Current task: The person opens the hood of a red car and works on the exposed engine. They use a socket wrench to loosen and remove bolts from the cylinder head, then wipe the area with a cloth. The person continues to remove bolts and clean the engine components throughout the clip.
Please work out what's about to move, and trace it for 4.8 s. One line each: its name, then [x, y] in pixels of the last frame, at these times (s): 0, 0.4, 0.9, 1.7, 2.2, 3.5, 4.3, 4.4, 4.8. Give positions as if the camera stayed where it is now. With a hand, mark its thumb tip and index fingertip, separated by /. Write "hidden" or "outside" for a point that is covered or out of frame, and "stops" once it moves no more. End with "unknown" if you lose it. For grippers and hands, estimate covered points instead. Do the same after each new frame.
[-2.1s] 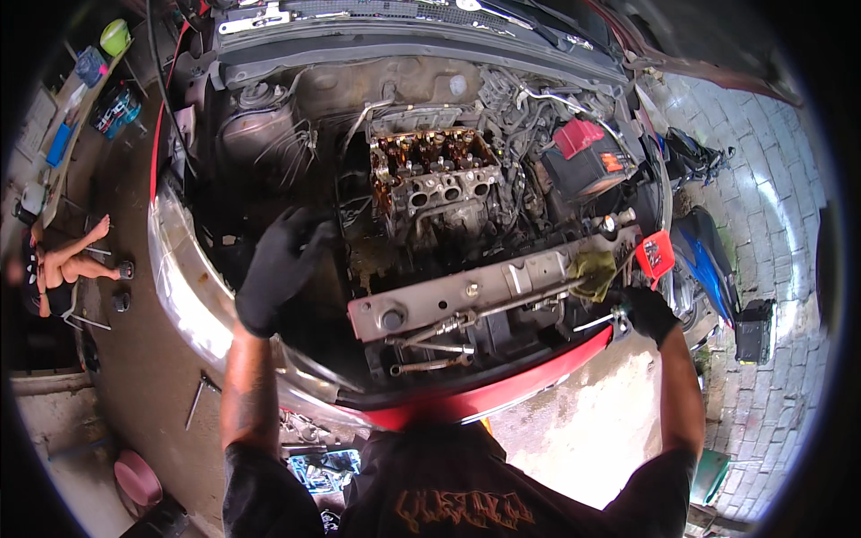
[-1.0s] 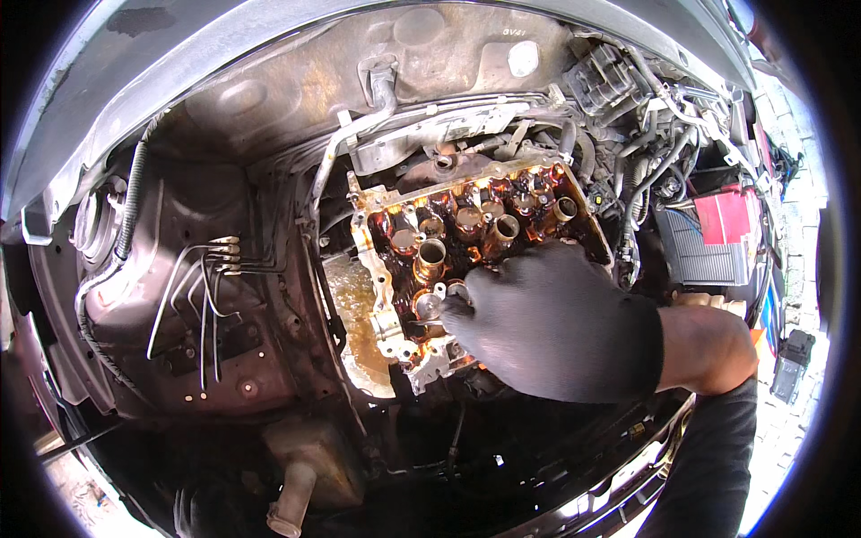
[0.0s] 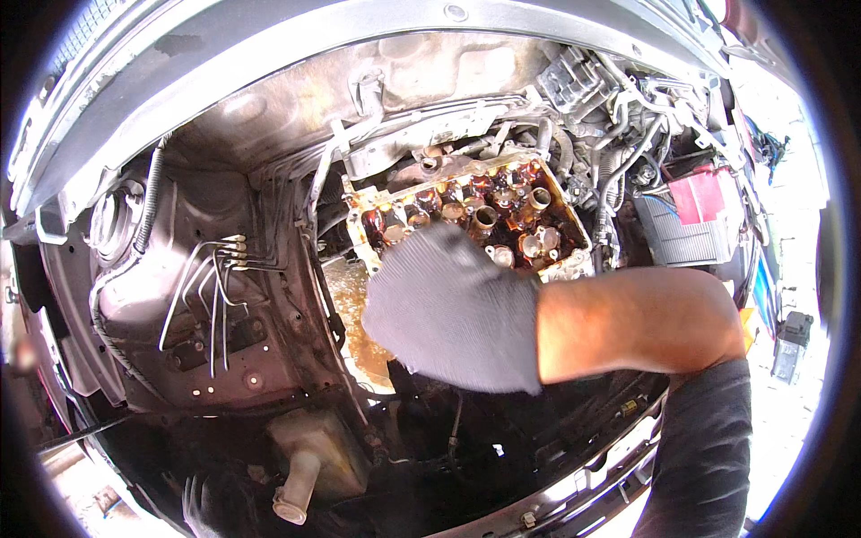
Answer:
long steel socket wrench (breaker bar): [580, 503] [580, 503] [580, 503] [580, 503] [580, 503] outside [504, 307] [501, 303] [493, 318]
thin green-handled metal tool: hidden hidden hidden [710, 509] [692, 446] [717, 485] hidden hidden hidden
left hand: [263, 452]/[256, 445] [258, 453]/[252, 447] [253, 478]/[247, 473] [245, 455]/[231, 431] outside outside [392, 281]/[394, 274] [391, 283]/[397, 273] [397, 286]/[395, 281]
right hand: [427, 321]/[430, 305] [362, 266]/[366, 252] [396, 280]/[398, 268] [690, 452]/[701, 434] [663, 420]/[688, 394] [612, 510]/[625, 497] [540, 329]/[513, 289] [538, 331]/[512, 291] [531, 345]/[509, 306]

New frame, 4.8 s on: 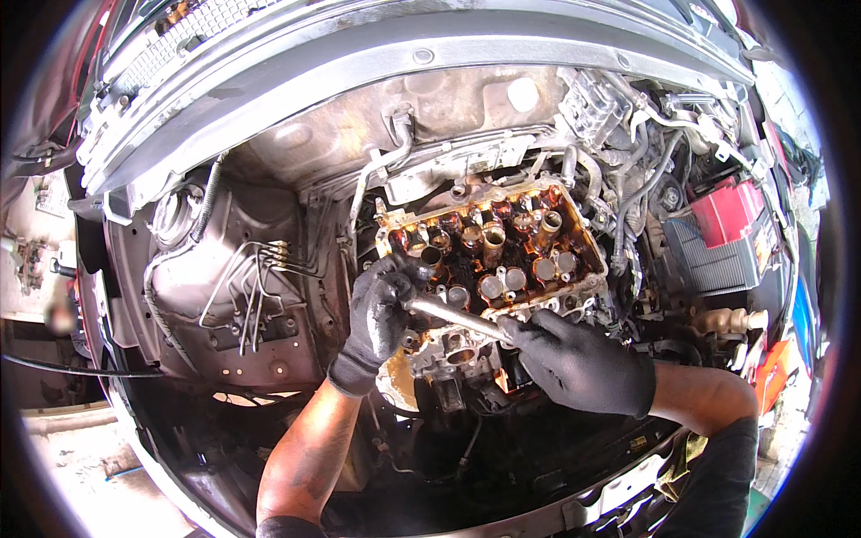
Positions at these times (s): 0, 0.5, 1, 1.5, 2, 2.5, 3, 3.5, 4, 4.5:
long steel socket wrench (breaker bar): [490, 330] [483, 369] [521, 350] [533, 316] [531, 327] [548, 337] [558, 297] [541, 291] [541, 272] [544, 261]
left hand: [414, 298]/[409, 291] [421, 284]/[418, 288] [408, 291]/[420, 291] [406, 289]/[409, 270] [451, 247]/[415, 183] [468, 250]/[443, 206] [446, 248]/[428, 276] [396, 233]/[416, 256] [382, 238]/[395, 246] [387, 249]/[388, 239]
right hand: [531, 362]/[510, 321] [511, 414]/[488, 353] [579, 386]/[552, 353] [601, 344]/[586, 316] [587, 353]/[581, 314] [588, 365]/[585, 328] [615, 289]/[631, 284] [619, 273]/[623, 263] [614, 249]/[620, 241] [608, 230]/[613, 221]

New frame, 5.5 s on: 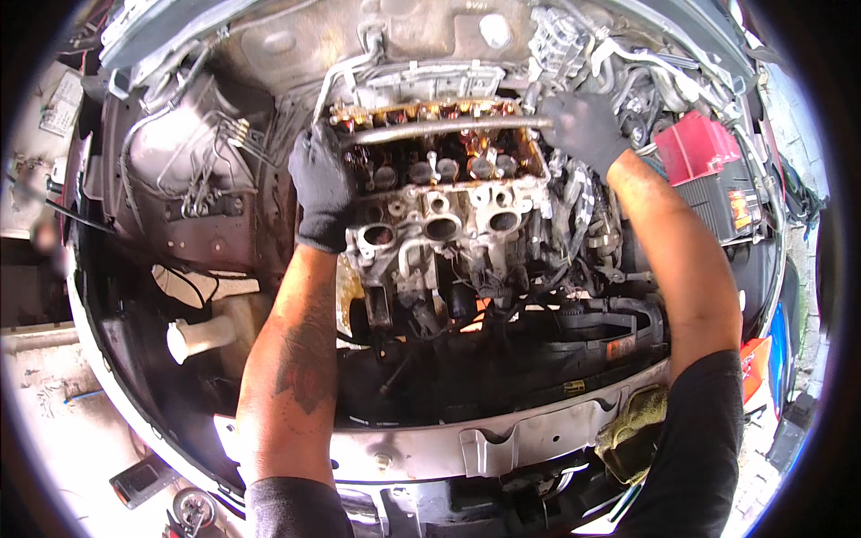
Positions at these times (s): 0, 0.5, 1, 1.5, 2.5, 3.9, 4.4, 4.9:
long steel socket wrench (breaker bar): [455, 125] [450, 123] [442, 118] [443, 114] [447, 124] [442, 106] [457, 115] [442, 120]
left hand: [326, 128]/[324, 137] [326, 125]/[326, 137] [324, 121]/[327, 138] [327, 130]/[325, 137] [323, 136]/[327, 142] [339, 140]/[316, 130] [358, 135]/[339, 119] [328, 140]/[321, 140]
right hand: [549, 124]/[551, 108] [547, 116]/[547, 101] [535, 106]/[533, 93] [533, 102]/[525, 91] [529, 117]/[529, 110] [526, 95]/[518, 82] [528, 82]/[515, 70] [518, 106]/[519, 97]

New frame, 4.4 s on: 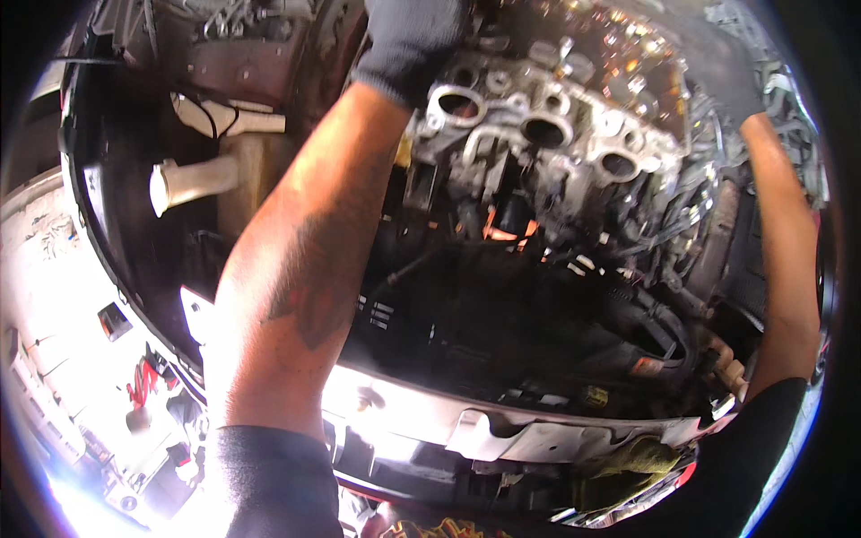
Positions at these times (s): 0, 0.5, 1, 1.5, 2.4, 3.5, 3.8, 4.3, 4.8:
long steel socket wrench (breaker bar): [599, 16] [580, 12] [601, 28] [617, 31] [454, 177] [516, 174] [539, 139] [587, 123] [615, 113]
right hand: [686, 36]/[677, 16] [668, 50]/[673, 43] [689, 69]/[704, 81] [701, 118]/[714, 130] [434, 354]/[436, 279] [510, 326]/[496, 300] [542, 266]/[574, 278] [619, 274]/[625, 280] [656, 264]/[665, 275]

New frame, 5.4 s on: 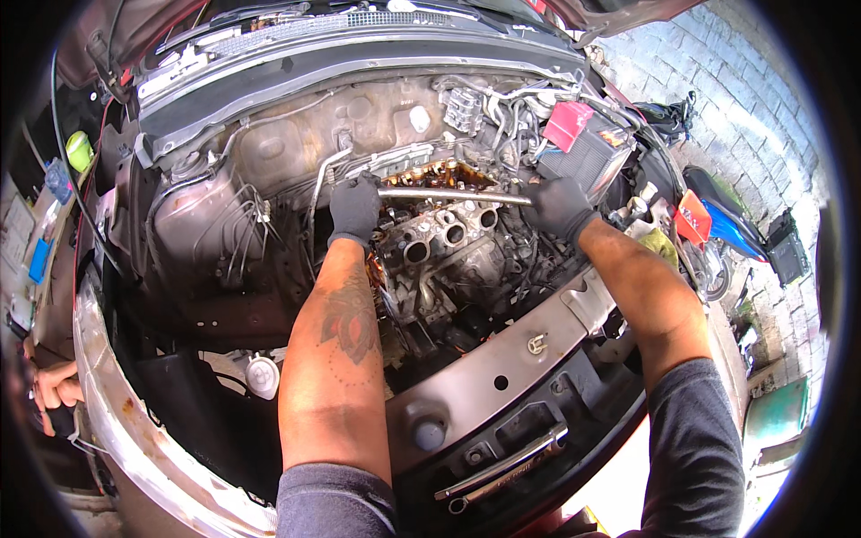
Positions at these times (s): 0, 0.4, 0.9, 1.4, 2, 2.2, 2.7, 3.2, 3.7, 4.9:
long steel socket wrench (breaker bar): [457, 195] [451, 193] [439, 192] [431, 189] [417, 189] [412, 190] [426, 182] [433, 180] [435, 207] [455, 249]
left hand: [365, 175]/[370, 187] [359, 178]/[361, 187] [349, 188]/[354, 205] [347, 191]/[350, 210] [347, 201]/[351, 213] [347, 205]/[349, 215] [359, 204]/[354, 206] [362, 191]/[360, 197] [360, 204]/[360, 219] [356, 207]/[363, 206]
right hand: [529, 206]/[535, 203] [519, 199]/[524, 195] [502, 188]/[505, 182] [489, 184]/[492, 176] [465, 171]/[463, 164] [457, 172]/[455, 164] [466, 166]/[468, 159] [475, 166]/[476, 157] [451, 207]/[453, 211] [484, 259]/[447, 237]

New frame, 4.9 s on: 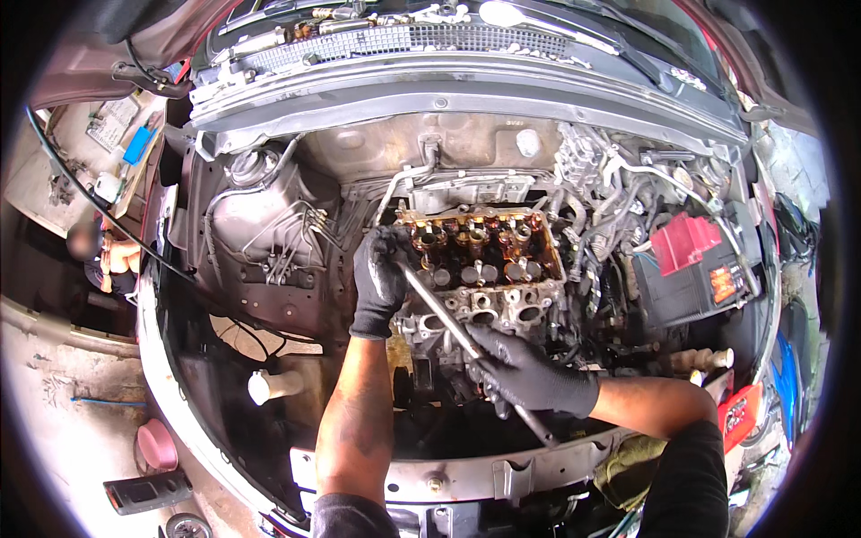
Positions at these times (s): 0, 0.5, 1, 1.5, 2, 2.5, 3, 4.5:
long steel socket wrench (breaker bar): [463, 336] [429, 371] [413, 345] [424, 349] [422, 358] [422, 365] [481, 337] [497, 319]
left hand: [396, 244]/[405, 243] [400, 248]/[399, 250] [389, 257]/[389, 256] [401, 269]/[393, 263] [412, 247]/[422, 253] [424, 261]/[422, 260] [409, 242]/[425, 248] [430, 229]/[442, 231]
right hand: [474, 368]/[456, 327] [429, 427]/[428, 375] [435, 444]/[428, 410] [454, 446]/[443, 412] [426, 460]/[416, 417] [424, 491]/[423, 437] [532, 422]/[530, 386] [545, 391]/[554, 387]

